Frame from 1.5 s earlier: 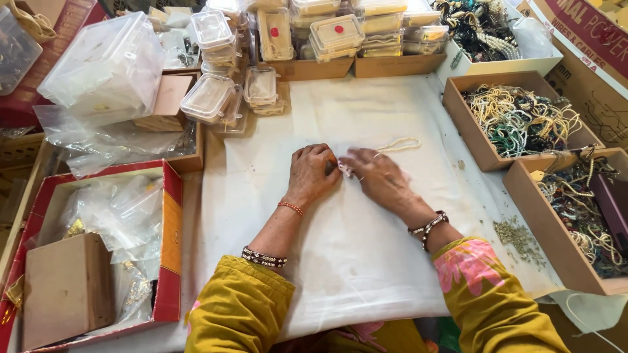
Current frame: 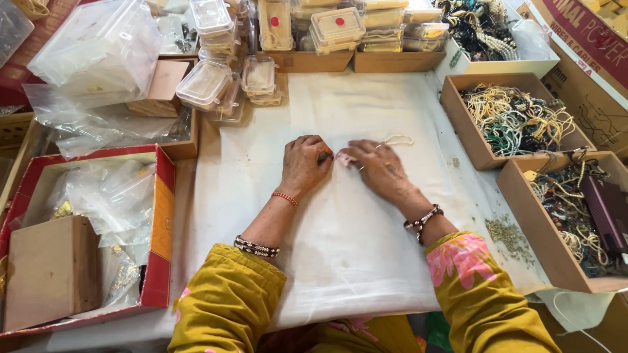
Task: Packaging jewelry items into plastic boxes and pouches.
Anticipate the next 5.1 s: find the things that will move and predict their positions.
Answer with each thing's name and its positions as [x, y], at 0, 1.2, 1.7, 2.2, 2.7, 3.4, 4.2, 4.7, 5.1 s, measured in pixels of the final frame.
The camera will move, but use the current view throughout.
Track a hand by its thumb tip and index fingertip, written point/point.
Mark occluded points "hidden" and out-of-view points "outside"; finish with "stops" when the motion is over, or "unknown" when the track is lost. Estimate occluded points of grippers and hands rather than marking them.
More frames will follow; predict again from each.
cream pearl bead strand: [391, 142] [369, 150] [370, 149] [387, 142] [378, 147] [377, 146] [389, 142] [361, 151] [370, 148]
small pink cloth: [344, 159] [381, 135] [399, 138] [356, 156] [355, 146] [355, 145] [348, 160] [368, 141] [403, 138]
right hand: [355, 161]/[344, 150] [385, 139]/[387, 127] [405, 145]/[400, 134] [370, 156]/[352, 150] [370, 152]/[353, 137] [370, 143]/[361, 131] [361, 159]/[343, 152] [377, 145]/[368, 132] [411, 141]/[400, 134]

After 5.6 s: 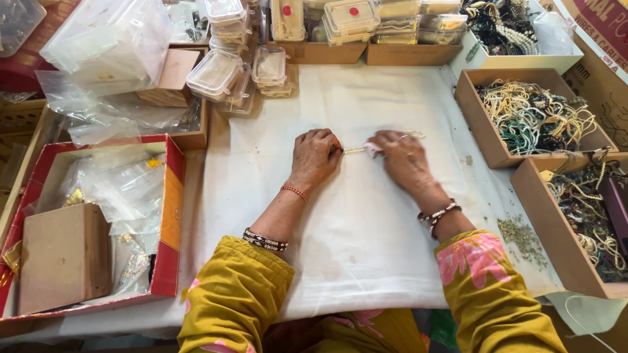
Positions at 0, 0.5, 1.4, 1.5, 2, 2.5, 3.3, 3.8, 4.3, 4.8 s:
cream pearl bead strand: [361, 149] [373, 149] [367, 143] [365, 145] [359, 151] [369, 115] [394, 136] [379, 147] [375, 148] [401, 140]
small pink cloth: [374, 148] [446, 139] [446, 139] [446, 139] [446, 139] [407, 146] [351, 157] [416, 126] [403, 134] [356, 152]
left hand: [338, 152]/[337, 149] [339, 143]/[341, 138] [321, 140]/[332, 134] [320, 138]/[332, 134] [311, 135]/[318, 128] [318, 133]/[324, 128] [341, 160]/[338, 155] stops
right hand: [386, 148]/[365, 142] [394, 137]/[392, 118] [399, 140]/[401, 138] [397, 141]/[399, 135] [399, 166]/[404, 159] [416, 120]/[418, 113] [351, 161]/[342, 144] [413, 130]/[416, 122] [408, 136]/[402, 132] [372, 154]/[355, 146]

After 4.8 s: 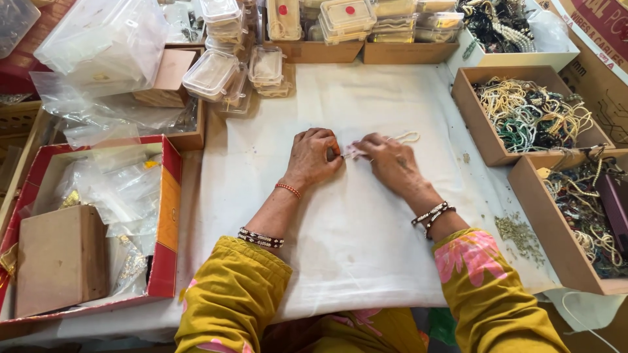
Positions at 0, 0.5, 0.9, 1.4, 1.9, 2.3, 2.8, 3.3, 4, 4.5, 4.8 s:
cream pearl bead strand: [400, 138] [372, 149] [370, 149] [401, 138] [370, 149] [370, 150] [404, 142] [373, 150] [375, 150] [374, 148] [354, 154]
small pink cloth: [355, 151] [385, 129] [396, 137] [359, 152] [379, 131] [401, 146] [355, 159] [385, 131] [392, 129] [408, 140] [363, 147]
right hand: [371, 153]/[355, 145] [384, 137]/[384, 124] [405, 138]/[392, 135] [374, 153]/[357, 145] [378, 139]/[378, 125] [398, 145]/[395, 138] [368, 158]/[353, 151] [385, 139]/[385, 124] [390, 136]/[392, 122] [404, 143]/[405, 133] [365, 153]/[362, 138]

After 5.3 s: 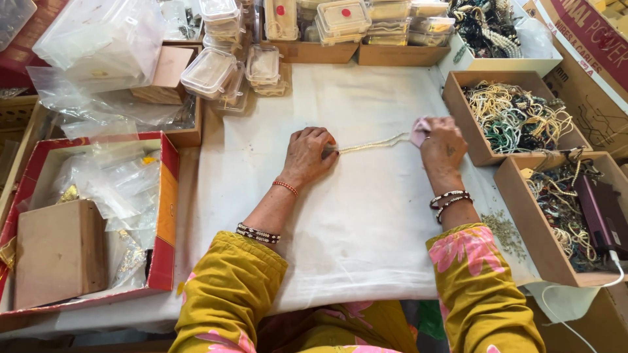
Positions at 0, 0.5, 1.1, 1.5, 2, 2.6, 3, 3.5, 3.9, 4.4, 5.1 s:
cream pearl bead strand: [375, 144] [353, 146] [336, 151] [363, 148] [338, 122] [357, 146] [350, 127] [346, 134] [349, 145] stops
small pink cloth: [420, 131] [437, 136] stops
left hand: [335, 154]/[331, 148] [346, 148]/[345, 143] [321, 117]/[314, 93] [366, 158]/[359, 128] [333, 122]/[330, 97] [360, 153]/[355, 124] [342, 130]/[347, 106] [342, 137]/[343, 112] [358, 156]/[356, 126] [349, 153]/[348, 124] [350, 151]/[347, 127]
right hand: [426, 133]/[428, 120] [346, 163]/[350, 133] [353, 152]/[351, 146] [366, 140]/[361, 127] [361, 149]/[361, 143] [370, 143]/[361, 132] [358, 146]/[362, 140] [356, 148]/[355, 143] [363, 143]/[357, 134] [355, 152]/[349, 135] [356, 150]/[351, 138]

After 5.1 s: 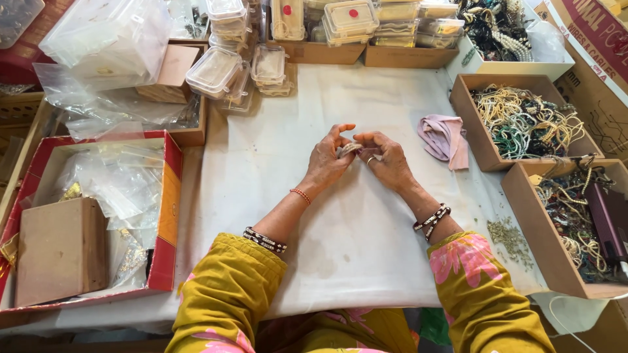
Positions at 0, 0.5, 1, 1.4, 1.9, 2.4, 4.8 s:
cream pearl bead strand: [350, 148] [351, 147] [358, 156] [361, 159] [362, 158] hidden [367, 163]
left hand: [355, 152]/[352, 128] [351, 150]/[352, 125] [351, 154]/[355, 143] [355, 163]/[354, 150] [359, 170]/[350, 153] [357, 156]/[361, 139] [354, 160]/[357, 144]
right hand: [361, 151]/[356, 138] [359, 153]/[355, 140] [362, 152]/[359, 144] [366, 151]/[364, 144] [374, 143]/[370, 138] [350, 167]/[344, 162] unknown

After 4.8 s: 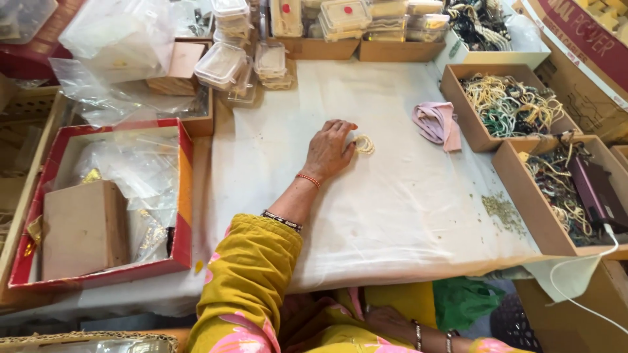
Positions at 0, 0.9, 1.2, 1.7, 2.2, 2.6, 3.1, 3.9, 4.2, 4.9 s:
cream pearl bead strand: [364, 145] [361, 140] [361, 140] [364, 139] [362, 139] [361, 140] [363, 136] [357, 134] stops
small pink cloth: [438, 124] [438, 124] [438, 124] [438, 124] [438, 124] [421, 112] [369, 106] [372, 128] [356, 134] [368, 134]

